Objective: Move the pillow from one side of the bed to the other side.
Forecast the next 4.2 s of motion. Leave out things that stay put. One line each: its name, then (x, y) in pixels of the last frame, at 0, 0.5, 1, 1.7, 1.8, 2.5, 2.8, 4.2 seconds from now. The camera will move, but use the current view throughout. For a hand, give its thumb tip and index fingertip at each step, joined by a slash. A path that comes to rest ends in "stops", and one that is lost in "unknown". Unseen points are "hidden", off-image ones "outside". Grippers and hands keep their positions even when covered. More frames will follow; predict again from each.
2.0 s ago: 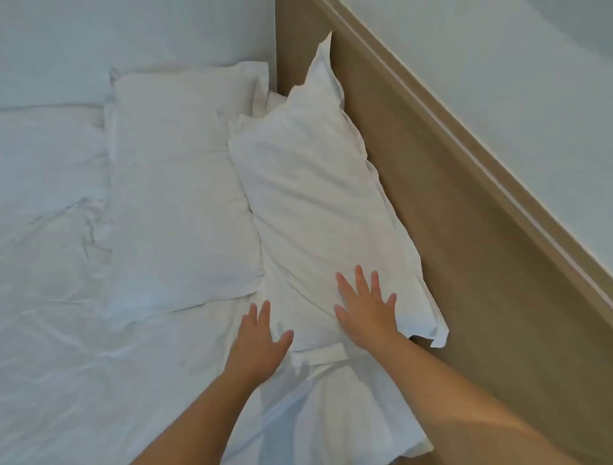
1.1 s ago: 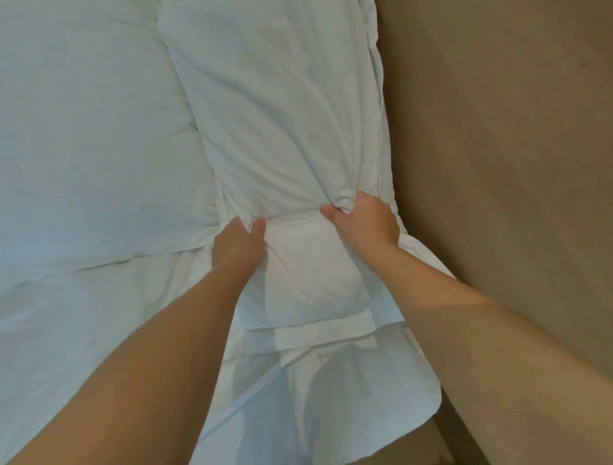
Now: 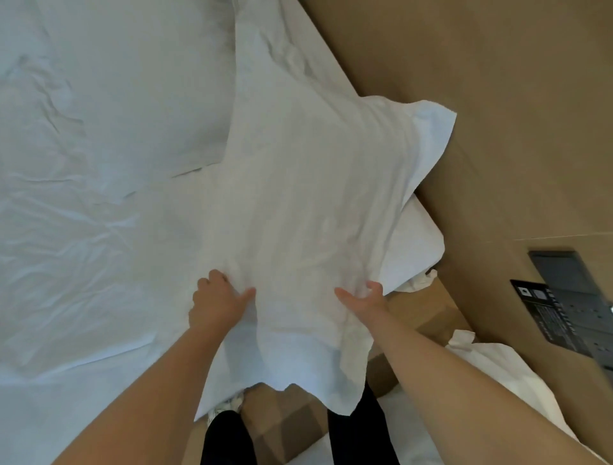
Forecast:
white pillow: (306, 225) (326, 202) (323, 216) outside outside outside hidden outside
left hand: (252, 286)/(224, 282) (306, 209)/(250, 201) (295, 221)/(269, 225) outside outside outside outside outside
right hand: (332, 290)/(361, 286) (338, 219)/(369, 239) (349, 234)/(367, 242) outside outside outside outside outside

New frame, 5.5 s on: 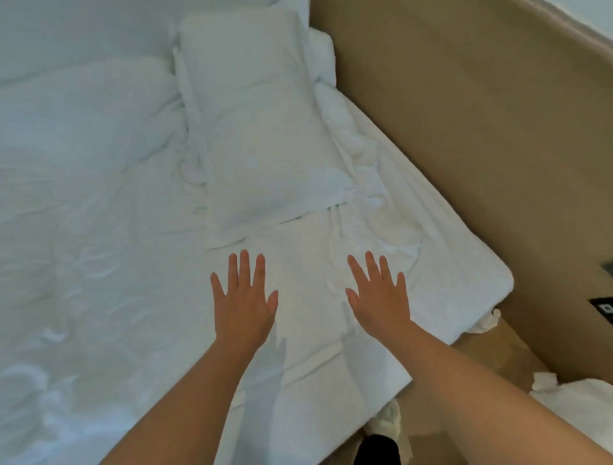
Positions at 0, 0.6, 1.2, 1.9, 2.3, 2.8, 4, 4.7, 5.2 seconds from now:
white pillow: (263, 120) (263, 120) (267, 170) (292, 232) (288, 275) (295, 270) outside hidden hidden
left hand: (275, 289)/(257, 255) (261, 213)/(231, 178) (251, 218)/(249, 213) (271, 335)/(274, 331) (275, 409)/(263, 379) (267, 271)/(218, 277) outside unknown
right hand: (348, 285)/(353, 253) (307, 200)/(296, 160) (316, 195)/(312, 191) (367, 316)/(361, 320) (355, 390)/(354, 359) (327, 264)/(365, 258) outside unknown

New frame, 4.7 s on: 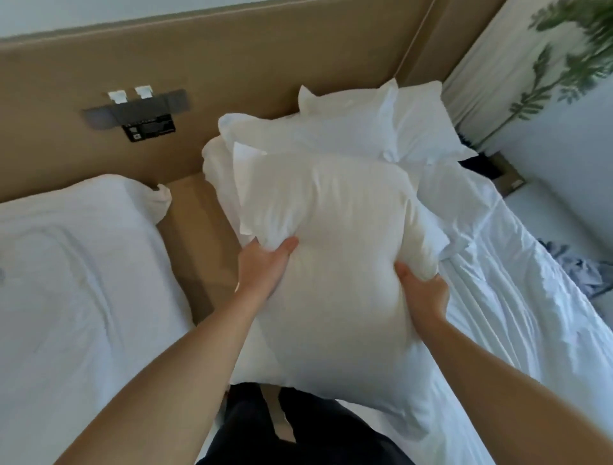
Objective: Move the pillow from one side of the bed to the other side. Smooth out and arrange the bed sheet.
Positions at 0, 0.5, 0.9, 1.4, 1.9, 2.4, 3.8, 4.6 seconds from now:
white pillow: (335, 278) (400, 261) (400, 261) (400, 261) hidden hidden hidden hidden
left hand: (296, 235)/(278, 240) (380, 250)/(354, 203) (300, 277)/(265, 237) (88, 319)/(20, 309) (19, 280)/outside (77, 234)/(35, 247) (113, 210)/(86, 212) (144, 336)/(113, 335)
right hand: (398, 263)/(413, 271) (456, 285)/(488, 265) (353, 271)/(365, 238) (146, 269)/(141, 231) (55, 222)/(39, 196) (40, 215)/(35, 199) (114, 191)/(95, 180) (140, 268)/(128, 288)

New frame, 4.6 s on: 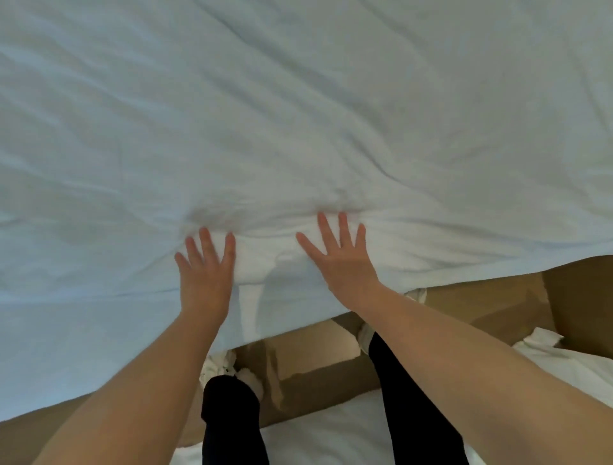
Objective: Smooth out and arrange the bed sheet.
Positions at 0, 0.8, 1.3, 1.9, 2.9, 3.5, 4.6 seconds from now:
white duvet sheet: (287, 134) (208, 166) (133, 196) (46, 220) outside outside outside
left hand: (217, 284)/(223, 233) (208, 347)/(214, 311) (68, 353)/(57, 298) outside/(28, 325) outside outside outside
right hand: (344, 262)/(310, 236) (305, 319)/(290, 286) (166, 349)/(126, 302) (124, 326)/(114, 312) outside outside outside

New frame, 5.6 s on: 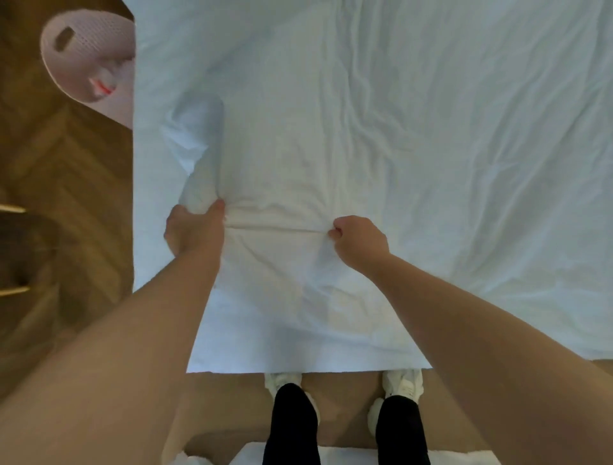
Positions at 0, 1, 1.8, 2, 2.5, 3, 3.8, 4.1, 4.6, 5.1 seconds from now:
white duvet sheet: (383, 163) (371, 132) (373, 79) (384, 88) (425, 89) (434, 108) (426, 79) outside (270, 26) (270, 26)
left hand: (220, 196)/(193, 209) (196, 145)/(171, 110) (262, 108)/(252, 95) (288, 122)/(288, 126) (327, 104)/(304, 104) (357, 143)/(351, 144) (303, 61)/(305, 54) outside (215, 43)/(193, 1) (260, 90)/(228, 60)
right hand: (341, 229)/(344, 243) (298, 166)/(289, 130) (311, 86)/(304, 63) (324, 26)/(305, 22) (387, 110)/(385, 109) (381, 82)/(370, 59) outside outside (266, 22)/outside (275, 97)/(288, 62)

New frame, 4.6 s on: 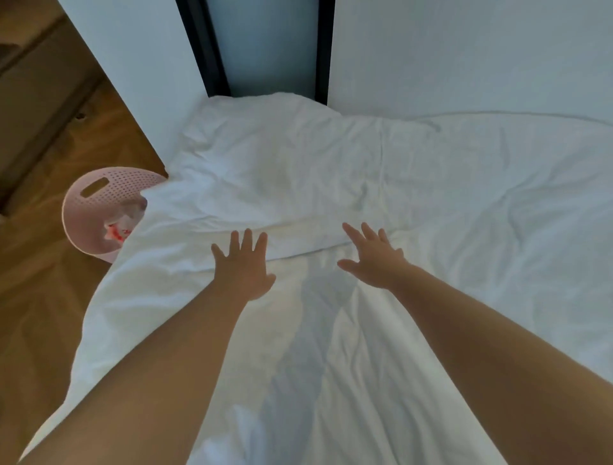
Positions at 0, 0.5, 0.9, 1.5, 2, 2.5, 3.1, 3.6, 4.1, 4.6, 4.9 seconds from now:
white duvet sheet: (354, 249) (354, 249) (354, 249) (354, 249) outside outside outside outside outside outside (425, 463)
left hand: (275, 269)/(262, 227) (313, 309)/(282, 269) outside/(288, 408) outside outside outside outside outside outside outside outside
right hand: (338, 258)/(345, 220) (330, 318)/(348, 278) (377, 457)/(382, 407) outside outside outside outside outside outside outside outside

